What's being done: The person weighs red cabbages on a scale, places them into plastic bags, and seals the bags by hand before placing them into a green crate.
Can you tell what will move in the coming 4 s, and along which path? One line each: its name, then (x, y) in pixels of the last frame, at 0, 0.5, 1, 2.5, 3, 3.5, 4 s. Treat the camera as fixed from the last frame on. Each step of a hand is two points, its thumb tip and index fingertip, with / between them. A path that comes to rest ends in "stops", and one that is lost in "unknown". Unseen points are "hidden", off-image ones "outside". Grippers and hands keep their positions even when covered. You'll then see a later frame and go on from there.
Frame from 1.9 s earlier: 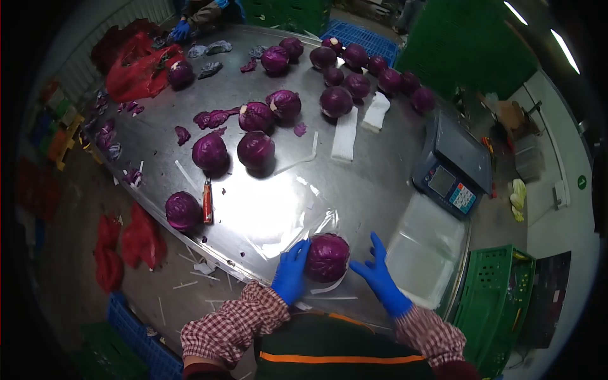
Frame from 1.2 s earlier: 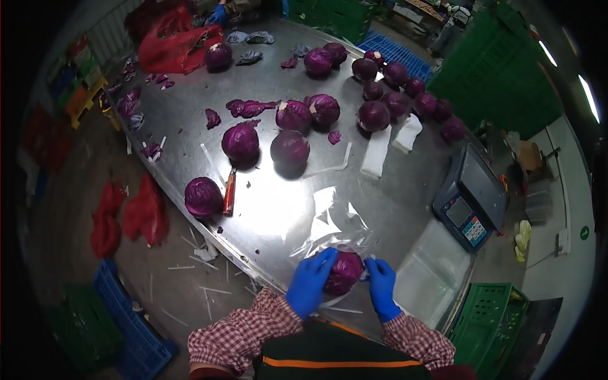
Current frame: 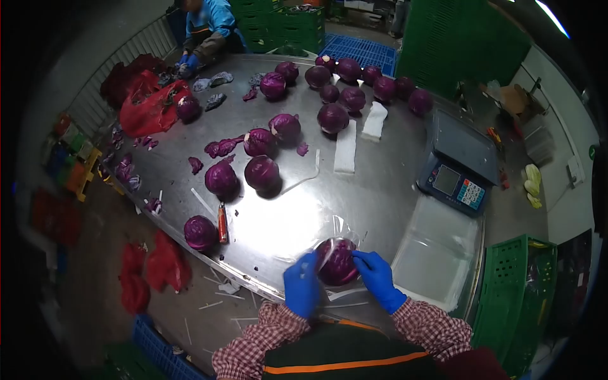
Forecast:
clear plastic bag: (334, 256) (333, 259) (342, 266) (337, 292) (330, 296) (324, 297) (315, 295)
white adhesive backing strip: (344, 293) (346, 296) (348, 309) (352, 337) (360, 327) (321, 344) hidden
left hand: (316, 274)/(321, 251) (316, 269)/(301, 257) (319, 280)/(307, 263) (302, 305)/(294, 314) (306, 323)/(306, 328) (297, 319)/(302, 325) (289, 320)/(294, 320)
right hand: (351, 265)/(355, 251) (353, 253)/(350, 247) (359, 271)/(362, 255) (382, 284)/(376, 270) (303, 338)/(303, 328) (341, 353)/(336, 340) (424, 353)/(421, 341)

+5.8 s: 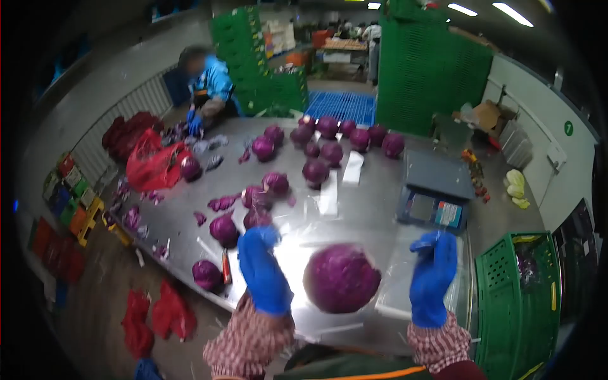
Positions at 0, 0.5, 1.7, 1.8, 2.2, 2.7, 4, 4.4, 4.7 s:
red cabbage: (341, 278) (339, 294) (448, 314) (507, 303) (537, 293) hidden hidden hidden hidden
red cabbage: (207, 275) (207, 275) (207, 275) (207, 275) (207, 275) (207, 275) (367, 310) (345, 290) (331, 279)
clear plastic bag: (342, 271) (341, 290) (470, 296) (512, 296) (540, 286) hidden hidden hidden hidden
clear plastic bag: hidden hidden hidden hidden (426, 288) (410, 271) (323, 288) (337, 272) (338, 279)
white adhesive backing strip: hidden hidden hidden hidden hidden (412, 302) hidden (350, 319) (352, 305)
left hand: (263, 249)/(273, 248) (288, 269)/(297, 278) (431, 306)/(434, 299) (480, 285)/(484, 264) (397, 301)/(403, 293) (387, 285)/(388, 281) (338, 323)/(344, 314) (336, 305)/(336, 280) (320, 284)/(324, 257)
right hand: (446, 245)/(438, 247) (397, 267)/(393, 272) (495, 298)/(485, 283) (524, 299)/(515, 287) (546, 291)/(543, 284) (555, 282)/(553, 280) (373, 289)/(354, 291) (365, 290)/(384, 268) (348, 262)/(351, 266)

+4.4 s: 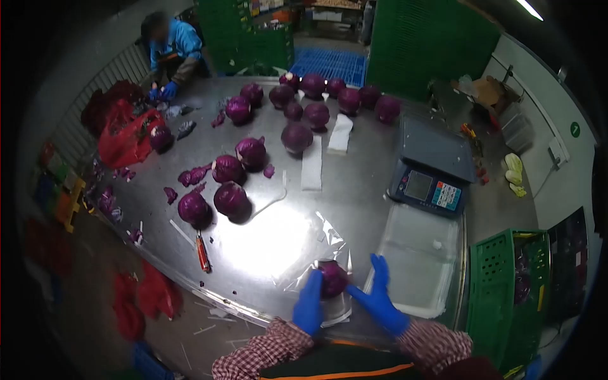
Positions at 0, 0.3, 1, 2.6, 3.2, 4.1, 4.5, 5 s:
red cabbage: (330, 279) (313, 269) (295, 271) (295, 271) (295, 271) (317, 313) (325, 319) (532, 291)
clear plastic bag: (320, 266) (321, 276) (299, 290) (284, 311) (280, 310) (314, 314) (327, 314) (532, 292)
white adhesive backing strip: (334, 321) (337, 305) (306, 311) (282, 366) (478, 278) hidden hidden hidden
left hand: (319, 302)/(319, 276) (299, 283)/(304, 254) (269, 316)/(257, 311) (276, 342)/(279, 346) (262, 345)/(269, 347) (286, 314)/(285, 315) (301, 327)/(308, 314) (391, 300)/(399, 286)
right hand: (353, 290)/(375, 264) (333, 253)/(337, 256) (343, 276)/(338, 260) (299, 371)/(293, 362) (465, 319)/(464, 309) (348, 308)/(347, 312) (354, 308)/(346, 299) (518, 304)/(528, 297)

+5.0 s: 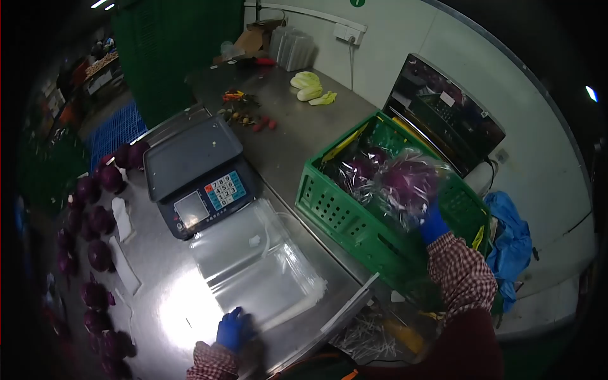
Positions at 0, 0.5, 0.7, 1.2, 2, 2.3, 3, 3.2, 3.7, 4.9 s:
red cabbage: (409, 185) (387, 183) hidden hidden hidden hidden hidden hidden hidden hidden
red cabbage: (114, 345) (114, 345) (114, 345) (110, 343) (210, 280) (242, 375) (143, 366) (145, 370) (145, 370) outside
clear plastic bag: (409, 188) (386, 180) hidden hidden hidden hidden hidden hidden hidden hidden
clear plastic bag: (266, 285) (238, 303) (202, 347) (197, 347) (190, 346) (191, 352) (159, 371) (171, 371) (160, 377) outside
white adhesive backing strip: hidden (231, 285) (215, 350) (218, 353) (222, 359) (215, 368) outside outside hidden hidden
left hand: (253, 329)/(247, 314) (206, 327)/(201, 320) (213, 374)/(207, 368) (219, 379)/(216, 373) (205, 365)/(205, 362) (225, 371)/(219, 359) outside outside outside outside
right hand: (402, 212)/(409, 196) (389, 200)/(390, 192) (401, 147)/(400, 139) (103, 352)/(100, 324) (212, 258)/(198, 261) outside/(239, 365) (169, 346)/(166, 334) (179, 363)/(164, 349) outside (167, 346)/(175, 350)

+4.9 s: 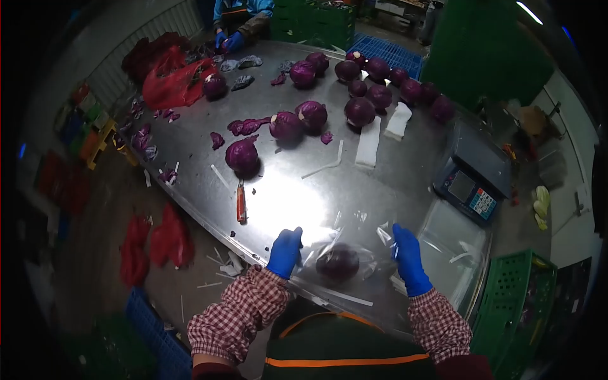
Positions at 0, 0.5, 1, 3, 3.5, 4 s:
red cabbage: (337, 262) (331, 285) (405, 290) hidden hidden hidden
red cabbage: (359, 111) (359, 111) (359, 111) hidden hidden (354, 240)
clear plastic bag: (342, 255) (331, 284) (399, 292) hidden hidden hidden
left hand: (296, 231)/(299, 241) (323, 262)/(324, 257) (385, 295)/(384, 282) unknown
right hand: (396, 230)/(394, 239) (352, 281)/(356, 265) (421, 287)/(407, 278) unknown

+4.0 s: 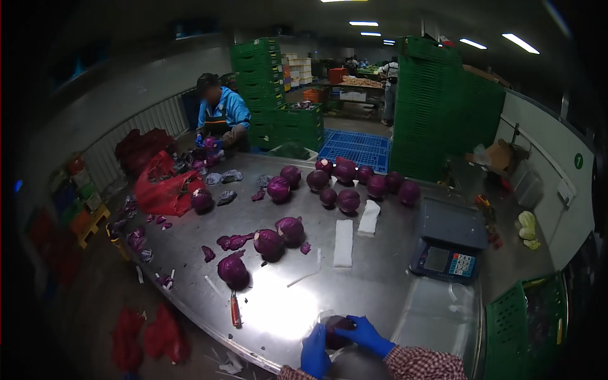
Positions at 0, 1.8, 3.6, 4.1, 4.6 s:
red cabbage: (339, 332) (298, 340) (560, 325) (535, 344) hidden
clear plastic bag: (342, 337) (305, 356) (556, 329) (534, 345) hidden
clear plastic bag: hidden hidden (444, 341) (445, 334) (382, 346)
left hand: (321, 349)/(320, 325) (255, 369)/(253, 366) (421, 354)/(424, 345) (427, 337)/(429, 332) (375, 369)/(373, 364)
right hand: (343, 327)/(351, 317) (447, 375)/(443, 365) (557, 331)/(561, 323) (537, 355)/(537, 351) (429, 307)/(427, 285)

